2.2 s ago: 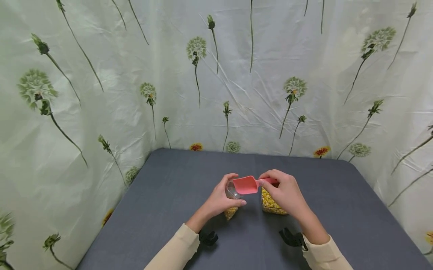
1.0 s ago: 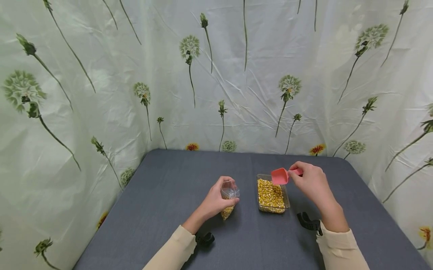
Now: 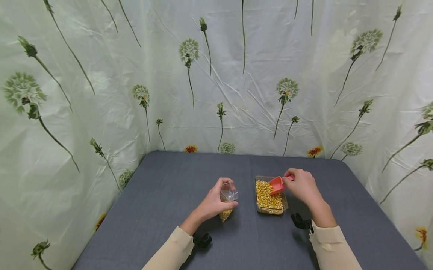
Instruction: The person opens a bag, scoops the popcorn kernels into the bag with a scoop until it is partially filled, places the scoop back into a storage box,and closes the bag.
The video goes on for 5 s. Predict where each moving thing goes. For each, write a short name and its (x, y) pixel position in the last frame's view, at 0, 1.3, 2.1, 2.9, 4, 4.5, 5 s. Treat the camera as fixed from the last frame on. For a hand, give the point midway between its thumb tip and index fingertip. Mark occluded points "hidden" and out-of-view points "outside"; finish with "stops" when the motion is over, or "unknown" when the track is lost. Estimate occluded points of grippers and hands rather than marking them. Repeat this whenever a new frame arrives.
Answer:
pink plastic scoop: (278, 184) (279, 186) (284, 183) (286, 176) (266, 175) (255, 181) (247, 187)
right hand: (283, 180) (286, 184) (293, 182) (297, 175) (277, 173) (265, 179) (256, 184)

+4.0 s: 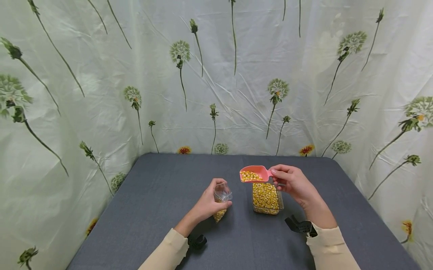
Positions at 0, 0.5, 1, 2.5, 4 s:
pink plastic scoop: (258, 174) (247, 180) (240, 187) (237, 188) (235, 187)
right hand: (269, 172) (257, 179) (249, 184) (243, 185) (242, 185)

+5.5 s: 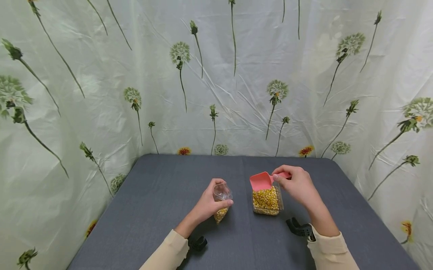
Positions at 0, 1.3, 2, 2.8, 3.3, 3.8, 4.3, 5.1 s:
pink plastic scoop: (265, 180) (275, 189) (272, 191) (273, 190) (275, 185) (270, 181) (260, 180) (249, 183)
right hand: (272, 177) (279, 186) (280, 193) (282, 192) (285, 188) (282, 184) (273, 184) (260, 186)

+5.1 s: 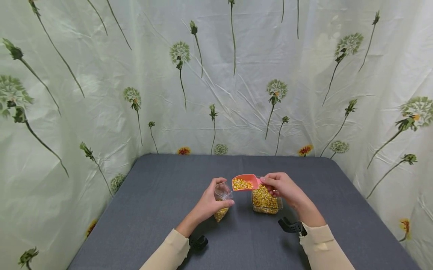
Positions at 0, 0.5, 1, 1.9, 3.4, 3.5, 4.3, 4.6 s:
pink plastic scoop: (249, 182) (241, 187) (237, 189) (235, 190) (237, 186) (240, 184) (265, 179) (272, 186)
right hand: (260, 184) (251, 189) (248, 189) (245, 189) (246, 186) (249, 184) (273, 178) (277, 184)

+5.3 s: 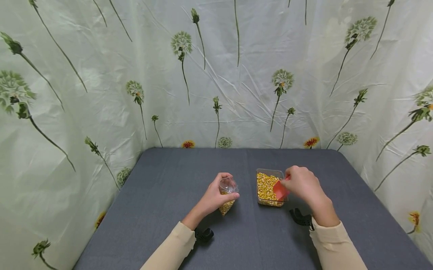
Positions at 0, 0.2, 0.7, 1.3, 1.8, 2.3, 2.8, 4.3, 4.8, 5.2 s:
pink plastic scoop: (281, 189) (279, 189) (278, 190) (279, 188) (279, 186) (281, 183) (281, 179) (262, 176) (254, 178) (247, 182)
right hand: (284, 185) (284, 186) (286, 190) (290, 188) (292, 188) (293, 184) (294, 180) (276, 178) (267, 181) (260, 183)

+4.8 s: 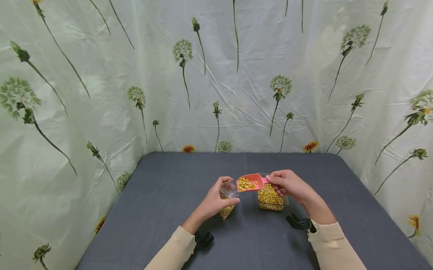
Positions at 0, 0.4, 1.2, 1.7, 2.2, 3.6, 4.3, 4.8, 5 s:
pink plastic scoop: (254, 181) (247, 185) (240, 188) (238, 188) (239, 188) (236, 189) (237, 191) (246, 181) (255, 185)
right hand: (267, 184) (260, 186) (250, 188) (248, 186) (248, 186) (239, 182) (239, 194) (248, 183) (254, 177)

